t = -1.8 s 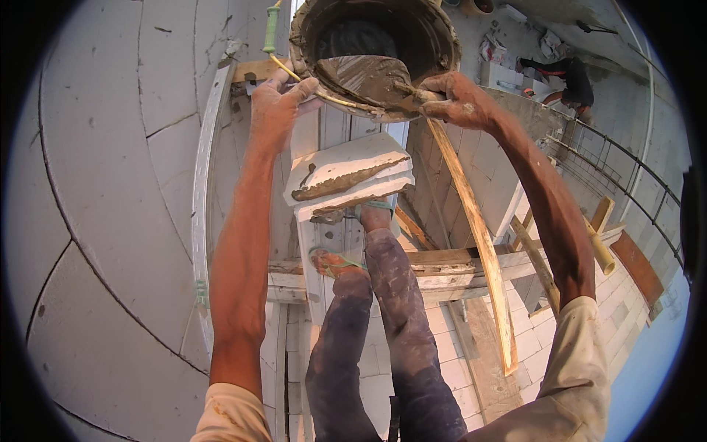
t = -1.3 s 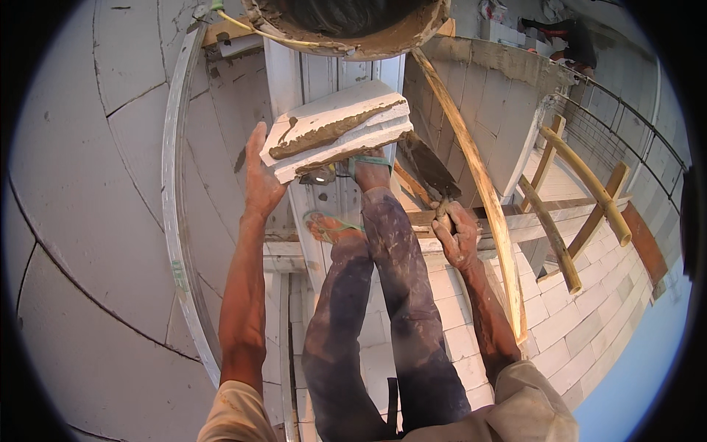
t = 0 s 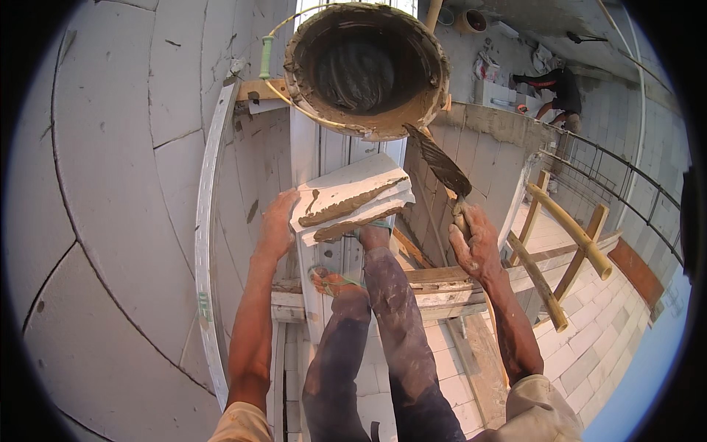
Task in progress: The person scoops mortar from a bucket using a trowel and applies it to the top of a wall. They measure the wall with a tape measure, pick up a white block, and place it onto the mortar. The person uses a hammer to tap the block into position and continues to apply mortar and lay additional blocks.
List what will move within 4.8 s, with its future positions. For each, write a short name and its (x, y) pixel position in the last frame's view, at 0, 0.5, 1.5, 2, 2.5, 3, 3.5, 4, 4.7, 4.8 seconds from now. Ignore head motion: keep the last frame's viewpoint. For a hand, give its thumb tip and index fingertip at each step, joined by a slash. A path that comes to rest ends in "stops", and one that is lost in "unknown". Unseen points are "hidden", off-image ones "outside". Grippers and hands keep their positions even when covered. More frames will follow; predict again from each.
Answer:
mortar bucket with green grip: (367, 71) (364, 49) (418, 98) (407, 91) (365, 56) stops
mortar trowel: (444, 169) (329, 68) (448, 101) (387, 113) (409, 99) (450, 180) (467, 189) (417, 267) (374, 257) (371, 248)
white concrete block: (352, 198) (355, 200) (355, 200) (355, 200) (355, 200) (360, 198) (390, 233) (340, 244) (317, 246) (315, 243)
left hand: (302, 217)/(292, 187) (306, 94)/(295, 74) (387, 121)/(391, 97) (358, 106)/(360, 90) (327, 141)/(291, 111) (356, 218)/(358, 184) (366, 277)/(342, 242) (346, 313)/(286, 283) (326, 310)/(264, 280) (326, 308)/(264, 280)
right hand: (454, 227)/(457, 209) (369, 109)/(374, 101) (446, 124)/(449, 112) (406, 152)/(415, 148) (419, 145)/(420, 143) (440, 217)/(444, 217) (472, 233)/(477, 224) (455, 283)/(468, 263) (450, 289)/(456, 262) (443, 290)/(449, 264)

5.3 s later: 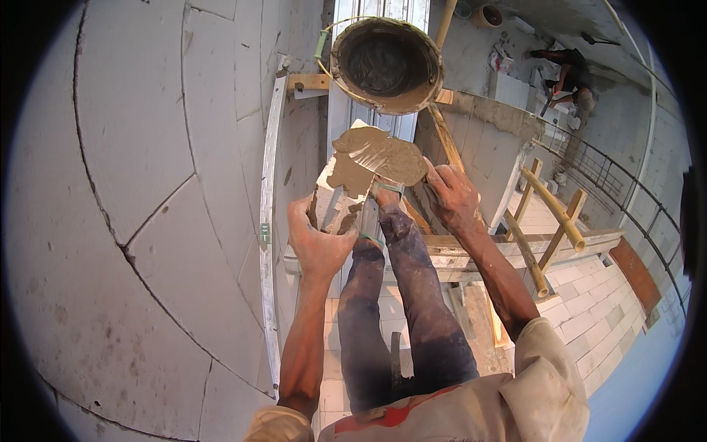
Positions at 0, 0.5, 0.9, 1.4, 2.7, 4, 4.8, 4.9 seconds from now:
mortar trowel: (393, 160) (408, 92) (397, 133) hidden hidden hidden hidden hidden
white concrete block: (348, 179) (340, 197) (370, 278) (436, 380) (230, 438) (245, 399) (260, 387) (260, 387)
left hand: (367, 219)/(318, 201) (348, 254)/(301, 235) (317, 344)/(305, 285) (305, 438)/(338, 378) (391, 380)/(397, 376) outside outside outside
right hand: (429, 187)/(425, 162) (420, 134)/(421, 114) (458, 275)/(462, 286) unknown

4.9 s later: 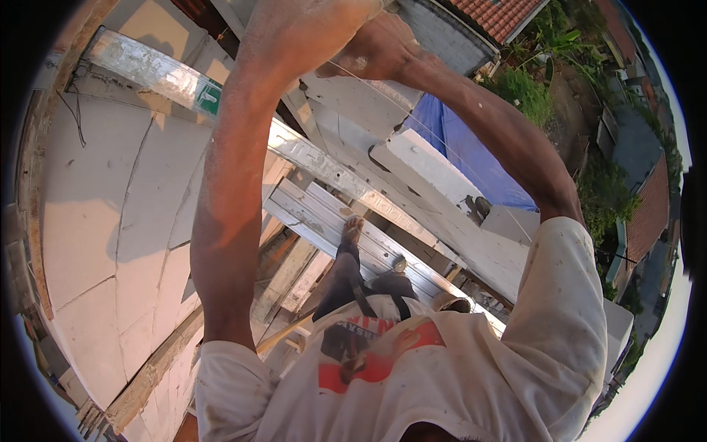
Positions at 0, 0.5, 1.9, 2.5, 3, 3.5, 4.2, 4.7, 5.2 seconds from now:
white concrete block: (351, 102) (345, 104) (330, 107) (349, 116) stops
claw hammer: hidden hidden hidden hidden (620, 365) (620, 357) (580, 379) (455, 262) (412, 144)
left hand: outside outside outside (468, 187)/(450, 36) (374, 270)/(363, 258) (354, 270)/(353, 268) (315, 234)/(305, 226) (327, 142)/(328, 112) (333, 115)/(364, 90)
right hand: (327, 76)/(338, 39) (339, 90)/(359, 53) (325, 120)/(344, 97) (536, 111)/(538, 95) (504, 328)/(510, 316) (611, 372)/(624, 366) (563, 360)/(561, 358) (440, 289)/(445, 278) (420, 184)/(422, 153)

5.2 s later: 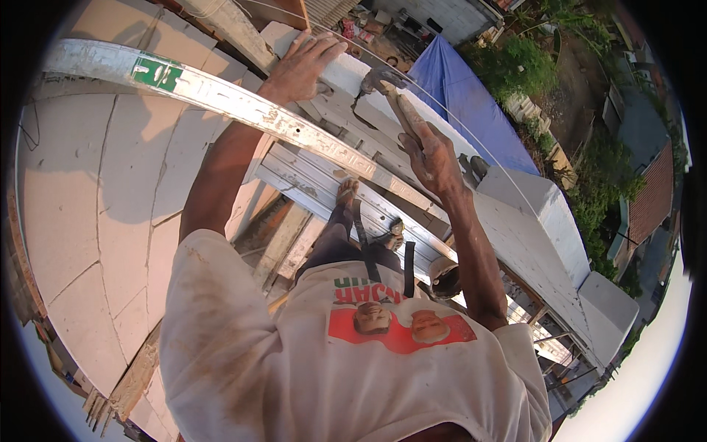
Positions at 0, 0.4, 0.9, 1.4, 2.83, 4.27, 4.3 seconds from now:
claw hammer: (395, 97) (382, 81) (393, 68) (378, 76) (373, 76) (619, 354) (622, 347)
left hand: (312, 73)/(344, 44) (324, 81)/(342, 44) (326, 85)/(341, 48) (330, 89)/(335, 49) (326, 108)/(320, 75) (364, 238)/(356, 232) (365, 239)/(359, 233)
right hand: (406, 141)/(407, 107) (395, 123)/(393, 91) (398, 113)/(395, 78) (395, 114)/(390, 74) (395, 110)/(383, 72) (605, 361)/(615, 357) (610, 357)/(620, 353)

